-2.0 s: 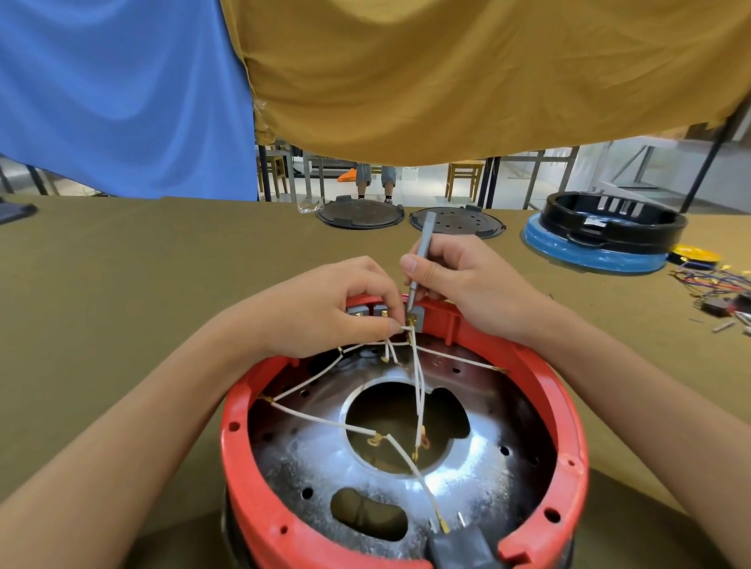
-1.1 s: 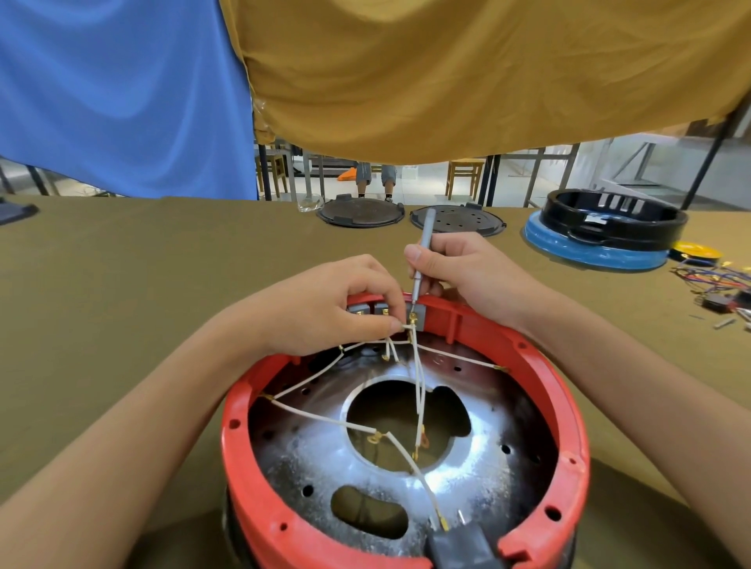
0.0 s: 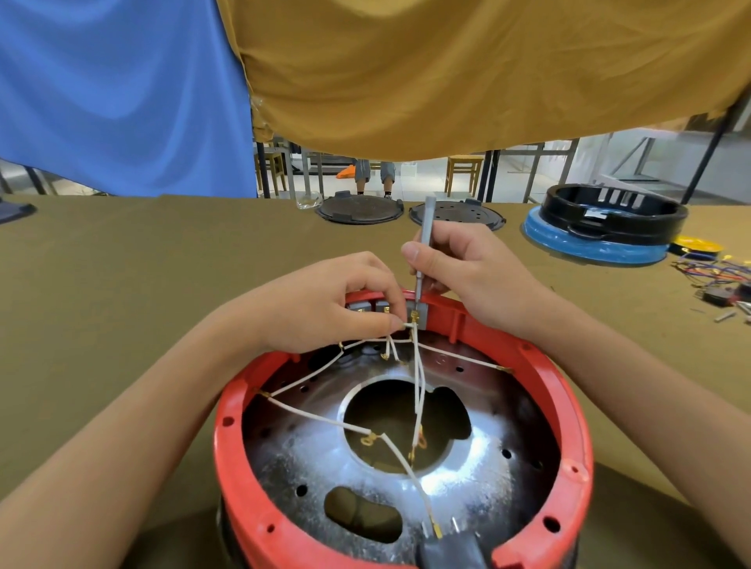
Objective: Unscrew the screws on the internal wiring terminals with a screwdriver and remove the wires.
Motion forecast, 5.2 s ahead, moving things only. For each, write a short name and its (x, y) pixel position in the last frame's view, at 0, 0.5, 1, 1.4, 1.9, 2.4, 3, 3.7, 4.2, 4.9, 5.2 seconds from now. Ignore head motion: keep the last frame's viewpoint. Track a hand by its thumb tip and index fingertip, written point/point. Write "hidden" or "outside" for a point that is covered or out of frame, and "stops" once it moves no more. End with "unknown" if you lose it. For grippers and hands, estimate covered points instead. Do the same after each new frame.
left hand: (408, 325)/(411, 328) (405, 326)/(410, 329) (407, 326)/(413, 328) (408, 327)/(412, 329) (408, 326)/(412, 330) (406, 327)/(410, 331) (406, 330)/(414, 331) (408, 330)/(414, 331) (406, 333)/(412, 334) (407, 333)/(417, 337) (403, 330)/(403, 309)

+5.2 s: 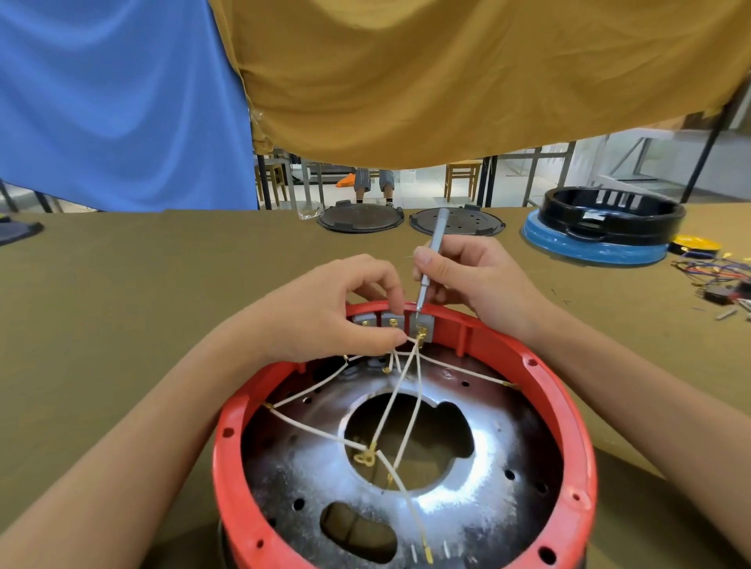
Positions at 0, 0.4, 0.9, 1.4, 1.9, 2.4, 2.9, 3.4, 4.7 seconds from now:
gray metal screwdriver: (432, 258) (426, 263) (421, 266) (413, 277) (412, 261) (401, 270) (410, 261) (413, 265) (418, 264)
round red appliance housing: (405, 452) (398, 459) (377, 456) (376, 450) (377, 450) (379, 449) (379, 449) (379, 451) (374, 454)
left hand: (407, 337)/(405, 316) (383, 350)/(391, 347) (380, 337)/(394, 343) (382, 337)/(395, 339) (383, 337)/(394, 344) (383, 339)/(395, 339) (383, 338)/(395, 341) (384, 339)/(396, 344) (389, 345)/(395, 346)
right hand: (414, 253)/(414, 278) (407, 260)/(405, 280) (398, 269)/(400, 281) (390, 288)/(393, 293) (387, 258)/(399, 283) (379, 276)/(384, 291) (386, 261)/(394, 280) (391, 258)/(397, 287) (398, 256)/(398, 284)

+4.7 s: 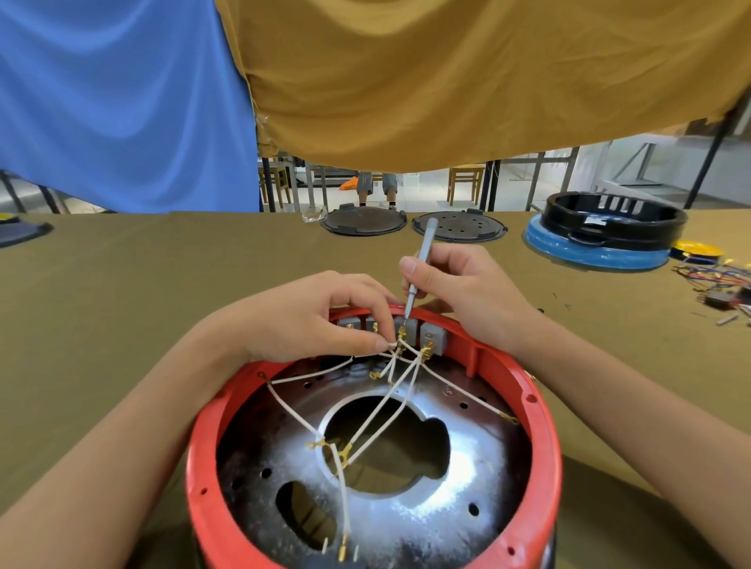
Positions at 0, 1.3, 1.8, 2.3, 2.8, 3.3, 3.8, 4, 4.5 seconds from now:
gray metal screwdriver: (420, 266) (418, 271) (416, 275) (421, 275) (426, 269) (422, 274) (413, 287) (412, 287) (402, 268)
round red appliance housing: (375, 453) (376, 457) (377, 457) (373, 468) (385, 465) (389, 464) stops
left hand: (391, 345)/(397, 347) (392, 348)/(399, 346) (391, 345)/(392, 329) (380, 354)/(375, 349) (391, 339)/(392, 345) (391, 346)/(391, 349) (387, 342)/(391, 343) (390, 346)/(388, 347) (392, 347)/(389, 350)
right hand: (400, 259)/(400, 286) (399, 261)/(400, 293) (397, 264)/(397, 297) (401, 266)/(403, 297) (403, 272)/(406, 286) (399, 278)/(403, 291) (387, 296)/(388, 303) (387, 298)/(387, 304) (374, 268)/(385, 290)

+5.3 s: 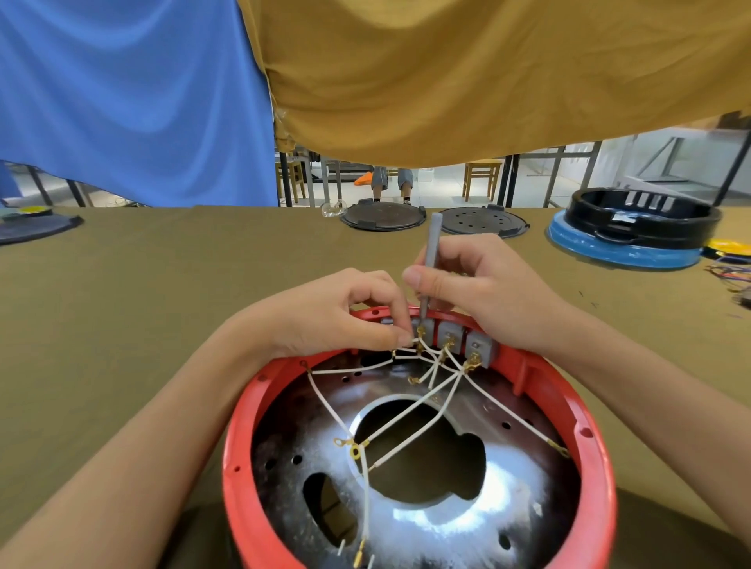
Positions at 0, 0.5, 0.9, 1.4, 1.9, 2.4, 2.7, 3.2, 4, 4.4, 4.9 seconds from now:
gray metal screwdriver: (429, 266) (432, 263) (418, 277) (427, 266) (435, 265) (429, 273) (437, 268) (429, 284) (437, 272) (431, 281) (435, 276)
round red appliance housing: (419, 460) (419, 461) (421, 461) (419, 461) (420, 462) (415, 465) (415, 465) (413, 467) (413, 469) (411, 469) (401, 466)
left hand: (420, 341)/(417, 344) (420, 339)/(418, 342) (417, 344)/(418, 344) (421, 344)/(419, 348) (421, 344)/(418, 347) (419, 347)/(415, 349) (420, 347)/(423, 344) (418, 349)/(420, 348) (411, 350)/(416, 351) (409, 349)/(415, 349) (367, 336)/(383, 310)
right hand: (404, 274)/(410, 289) (407, 267)/(414, 286) (396, 286)/(400, 301) (404, 267)/(407, 290) (410, 266)/(412, 285) (405, 266)/(419, 300) (414, 262)/(418, 290) (405, 280)/(405, 308) (416, 267)/(420, 300) (410, 278)/(413, 307) (413, 271)/(412, 305)

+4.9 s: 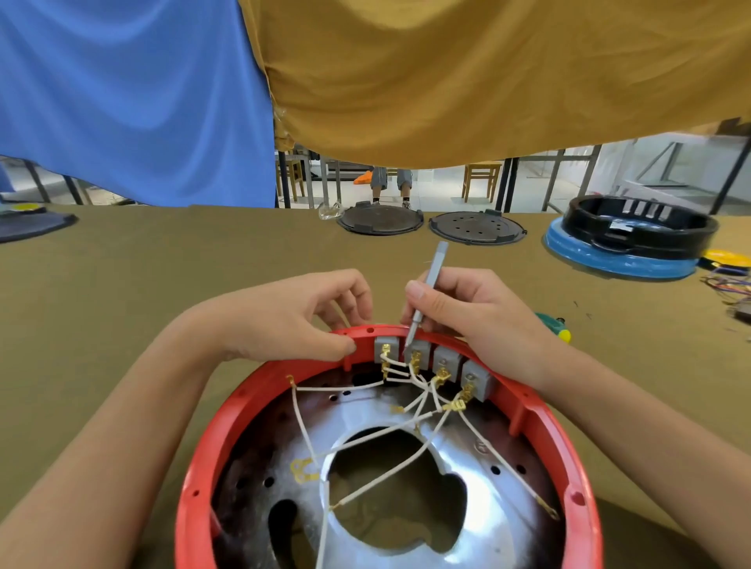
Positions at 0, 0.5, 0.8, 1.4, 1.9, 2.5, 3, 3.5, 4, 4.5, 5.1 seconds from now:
gray metal screwdriver: (427, 290) (447, 279) (447, 281) (441, 291) (438, 277) (438, 280) (438, 281) (438, 279) stops
round red appliance housing: (390, 483) (398, 474) (401, 475) (407, 472) (404, 472) stops
white wires with brass terminals: (424, 391) (424, 391) (424, 391) (441, 386) (445, 386) (443, 388) (443, 389) (445, 391) (450, 389) stops
left hand: (358, 348)/(375, 323) (387, 340)/(397, 314) (382, 330)/(394, 337) (412, 354)/(419, 340) (405, 360)/(415, 350) (406, 354)/(415, 346) (407, 360)/(419, 355) (409, 366)/(426, 357) (415, 358)/(422, 344) (410, 358)/(409, 346) (416, 363)/(430, 350)
right hand: (405, 285)/(404, 318) (423, 283)/(426, 295) (423, 285)/(428, 298) (415, 299)/(415, 309) (411, 280)/(417, 294) (415, 279)/(417, 292) (412, 273)/(419, 300) stops

